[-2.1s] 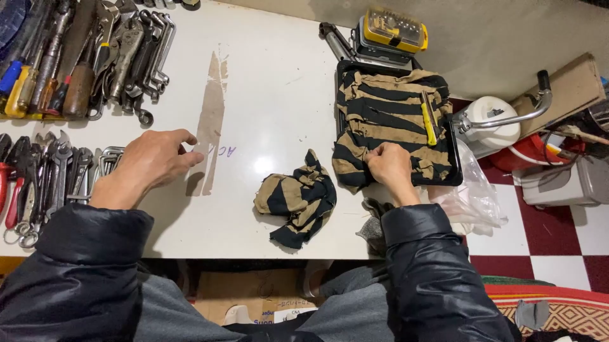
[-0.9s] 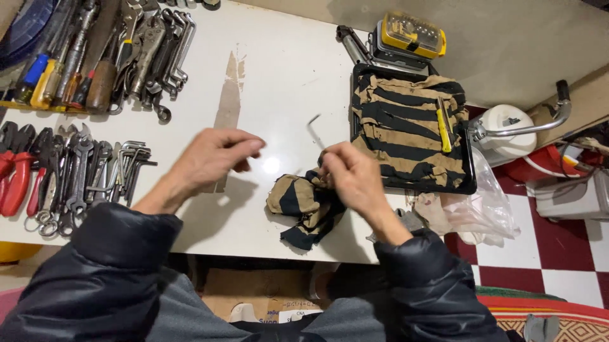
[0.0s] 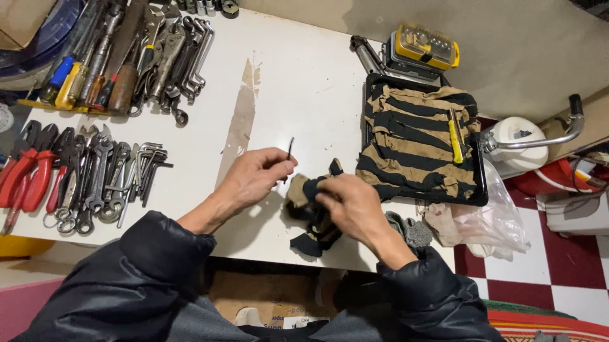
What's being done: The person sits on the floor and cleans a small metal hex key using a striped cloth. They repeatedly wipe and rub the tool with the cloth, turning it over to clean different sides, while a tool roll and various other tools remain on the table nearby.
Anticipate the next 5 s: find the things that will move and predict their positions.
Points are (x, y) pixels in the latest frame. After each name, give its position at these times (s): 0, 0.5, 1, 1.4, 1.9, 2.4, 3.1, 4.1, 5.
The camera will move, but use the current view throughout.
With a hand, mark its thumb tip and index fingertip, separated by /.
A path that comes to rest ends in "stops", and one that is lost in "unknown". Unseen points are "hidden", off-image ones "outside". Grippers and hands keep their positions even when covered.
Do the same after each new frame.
small dark hex key: (289, 155) (306, 162) (293, 149) (289, 148) (304, 163) (318, 177) hidden (298, 153) hidden
crumpled black and tan striped cloth: (314, 209) (315, 210) (317, 205) (328, 188) (312, 198) (326, 205) (315, 191) (294, 205) (305, 177)
left hand: (292, 165)/(294, 163) (307, 182)/(311, 181) (293, 161)/(303, 163) (291, 158)/(299, 159) (302, 188)/(310, 196) (311, 188)/(320, 193) (309, 192)/(320, 188) (293, 165)/(304, 167) (302, 192)/(308, 202)
right hand: (319, 198)/(317, 190) (322, 180)/(318, 169) (342, 203)/(329, 179) (365, 152)/(354, 156) (313, 187)/(302, 174) (329, 171)/(332, 165) (314, 182)/(314, 164) (287, 236)/(293, 206) (305, 169)/(305, 164)

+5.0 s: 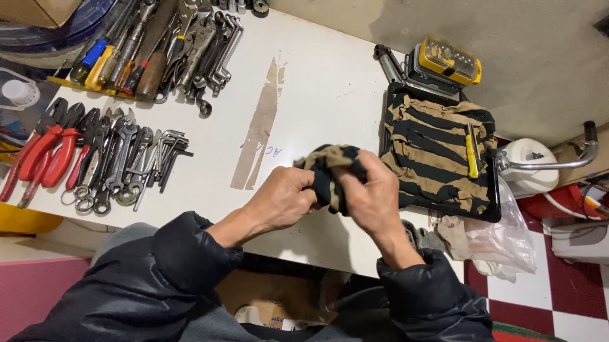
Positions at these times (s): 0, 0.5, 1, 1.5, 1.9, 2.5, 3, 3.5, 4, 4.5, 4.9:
small dark hex key: hidden hidden hidden hidden (348, 188) (341, 179) (335, 172) (332, 169) (330, 167) hidden hidden
crumpled black and tan striped cloth: (331, 175) (354, 161) (355, 174) (343, 176) (369, 208) (366, 193) (352, 172) (352, 178) (349, 189) (335, 180) (336, 196)
left hand: (324, 190)/(329, 201) (319, 175)/(331, 180) (328, 184)/(337, 194) (326, 187)/(330, 200) (340, 195)/(349, 199) (345, 195)/(348, 207) (328, 179)/(336, 192) (317, 178)/(327, 171) (326, 181)/(335, 174) (331, 187)/(340, 185) (332, 194)/(340, 198)
right hand: (330, 167)/(331, 162) (367, 172)/(364, 168) (362, 163)/(367, 158) (352, 189)/(344, 165) (368, 188)/(373, 194) (361, 193)/(365, 183) (358, 174)/(355, 155) (369, 175)/(362, 166) (366, 180)/(358, 163) (350, 198)/(345, 153) (346, 190)/(342, 165)

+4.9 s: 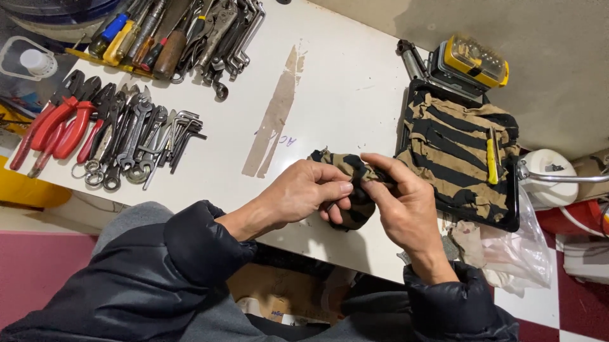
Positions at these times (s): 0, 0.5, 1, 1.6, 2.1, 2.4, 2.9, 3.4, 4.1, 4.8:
crumpled black and tan striped cloth: (354, 188) (358, 211) (352, 192) (361, 208) (354, 195) (368, 193) (360, 205) (361, 199) (368, 199) (365, 193)
left hand: (349, 186)/(356, 191) (351, 187)/(360, 187) (347, 180)/(354, 185) (351, 183)/(361, 181) (346, 188)/(358, 192) (345, 182)/(355, 178) (355, 191)/(368, 184) (356, 189)/(364, 187) (355, 190)/(362, 191) (357, 195)/(364, 196)
right hand: (364, 182)/(362, 155) (378, 181)/(374, 168) (370, 175)/(375, 156) (392, 177)/(387, 168) (361, 184)/(361, 169) (404, 168)/(409, 155) (385, 178)/(383, 170) (383, 188)/(387, 178) (404, 162)/(403, 158) (400, 155)/(402, 145)

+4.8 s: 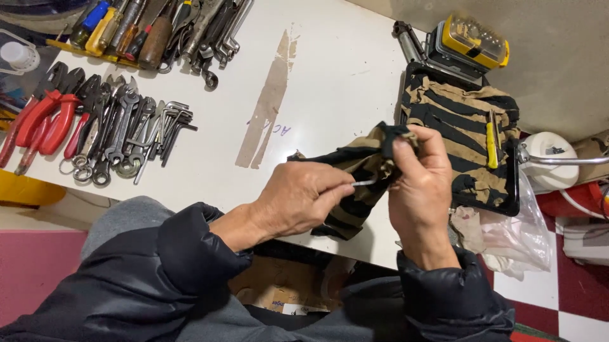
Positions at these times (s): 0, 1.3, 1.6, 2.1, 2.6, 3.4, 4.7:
small dark hex key: (363, 183) (353, 165) (350, 158) (344, 139) (353, 166) hidden (348, 166)
crumpled black and tan striped cloth: (360, 181) (355, 194) (354, 186) (357, 191) (352, 192) (350, 197) (350, 198)
left hand: (351, 183)/(359, 184) (345, 165)/(353, 183) (342, 159)/(348, 176) (333, 146)/(342, 161) (344, 165)/(347, 184) stops
right hand: (395, 140)/(397, 130) (383, 168)/(386, 155) (389, 160)/(395, 145) (395, 169)/(402, 155) (373, 172)/(378, 156) (366, 170)/(359, 156) (374, 165)/(366, 154)

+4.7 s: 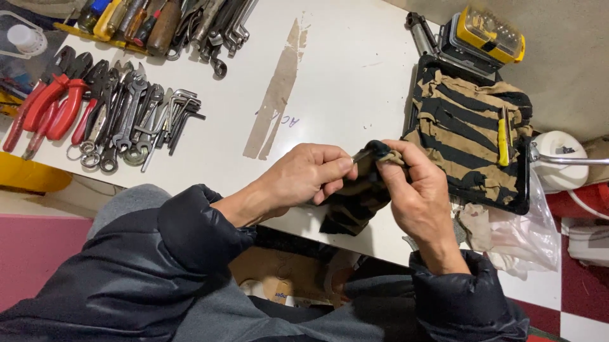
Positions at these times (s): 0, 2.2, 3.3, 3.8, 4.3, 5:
small dark hex key: (358, 159) (364, 155) (359, 143) (361, 163) hidden hidden
right hand: (385, 158)/(377, 147) (405, 152)/(395, 152) (403, 157)/(395, 153) (379, 163)/(370, 148) (381, 163)/(384, 140) (366, 166)/(365, 150)

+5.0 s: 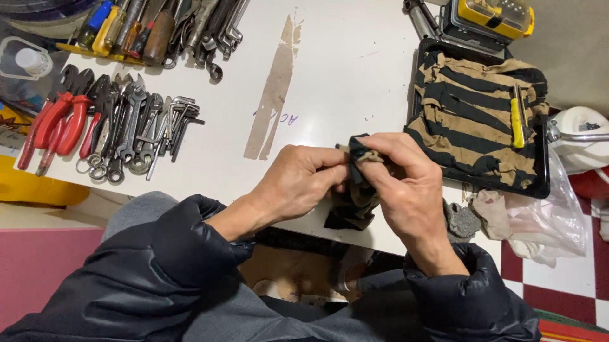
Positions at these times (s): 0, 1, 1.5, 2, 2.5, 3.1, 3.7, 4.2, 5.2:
small dark hex key: hidden hidden (376, 174) (370, 174) (365, 174) (358, 159) (355, 157) (354, 140) (345, 136)
crumpled black and tan striped cloth: (356, 185) (360, 182) (374, 176) (375, 179) (369, 182) (362, 179) (356, 178) (361, 173) (334, 190)
left hand: (347, 169)/(362, 167) (353, 166)/(364, 162) (357, 175)/(366, 175) (365, 177)/(372, 179) (361, 175)/(367, 175) (351, 164)/(356, 162) (346, 162)/(352, 161) (344, 157)/(351, 152) (330, 129)/(338, 130)
right hand: (360, 159)/(358, 143) (376, 159)/(375, 144) (406, 139)/(406, 125) (395, 143)/(392, 126) (392, 152)/(388, 135) (389, 146)/(384, 127) (384, 142)/(379, 122) (401, 133)/(387, 123) (342, 172)/(335, 166)

